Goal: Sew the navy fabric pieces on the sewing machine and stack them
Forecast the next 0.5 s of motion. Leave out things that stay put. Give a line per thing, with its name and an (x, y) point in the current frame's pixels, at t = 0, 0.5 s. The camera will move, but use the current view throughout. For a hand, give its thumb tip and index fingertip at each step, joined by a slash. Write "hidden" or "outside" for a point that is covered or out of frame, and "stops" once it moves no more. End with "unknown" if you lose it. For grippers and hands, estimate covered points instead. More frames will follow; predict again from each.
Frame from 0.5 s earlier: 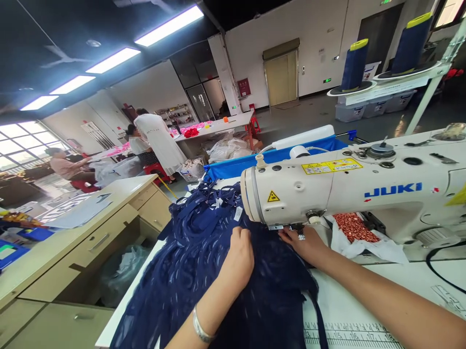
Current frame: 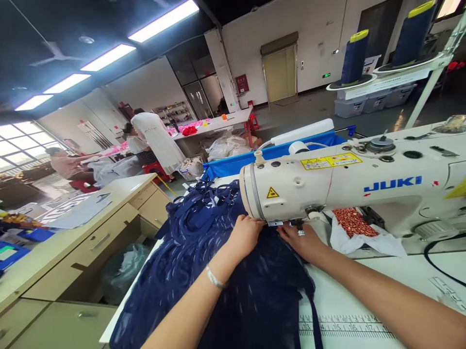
left hand: (258, 228)/(267, 229) (263, 217)/(275, 208)

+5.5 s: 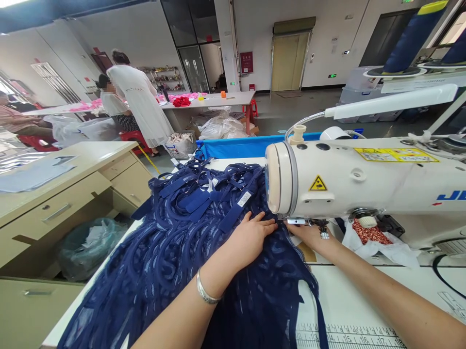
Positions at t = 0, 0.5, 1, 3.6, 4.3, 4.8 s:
left hand: (261, 234)/(279, 228) (260, 234)/(280, 226) (272, 229)/(274, 222) (282, 238)/(280, 237) stops
right hand: (286, 221)/(285, 221) (286, 219)/(285, 221) (289, 225)/(287, 226) (300, 235)/(279, 234) (282, 233)/(278, 232) (281, 234)/(280, 238)

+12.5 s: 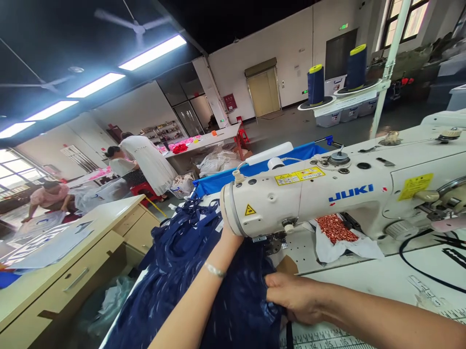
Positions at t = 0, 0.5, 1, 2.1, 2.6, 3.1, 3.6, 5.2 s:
navy sheer fabric piece: (239, 291) (235, 296) (249, 295) (252, 298) (249, 296) (253, 301) (250, 300) (249, 306)
right hand: (273, 305)/(261, 298) (265, 302)/(273, 301) (266, 242)/(264, 235) (275, 243)/(275, 245) (273, 244)/(269, 242) (275, 243)/(275, 241) unknown

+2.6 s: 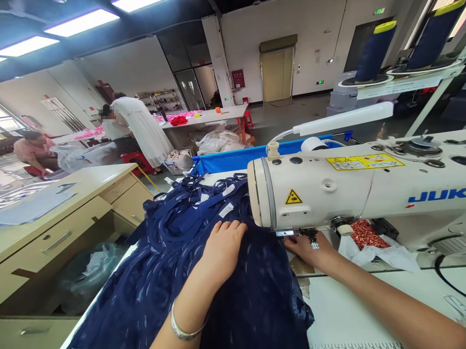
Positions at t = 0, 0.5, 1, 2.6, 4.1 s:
navy sheer fabric piece: (255, 289) (258, 294) (257, 294) (256, 301) (258, 297)
left hand: (231, 239)/(247, 232) (265, 248)/(276, 238) (260, 245)/(277, 238) (265, 244)/(275, 245) (263, 244)/(275, 244)

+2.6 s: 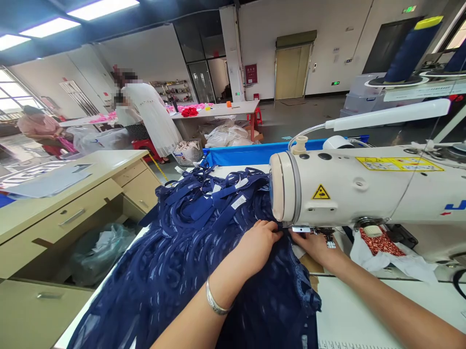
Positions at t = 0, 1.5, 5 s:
navy sheer fabric piece: (264, 291) (264, 288) (249, 282)
left hand: (275, 238)/(284, 241) (273, 238)/(285, 239) (272, 256)/(282, 240)

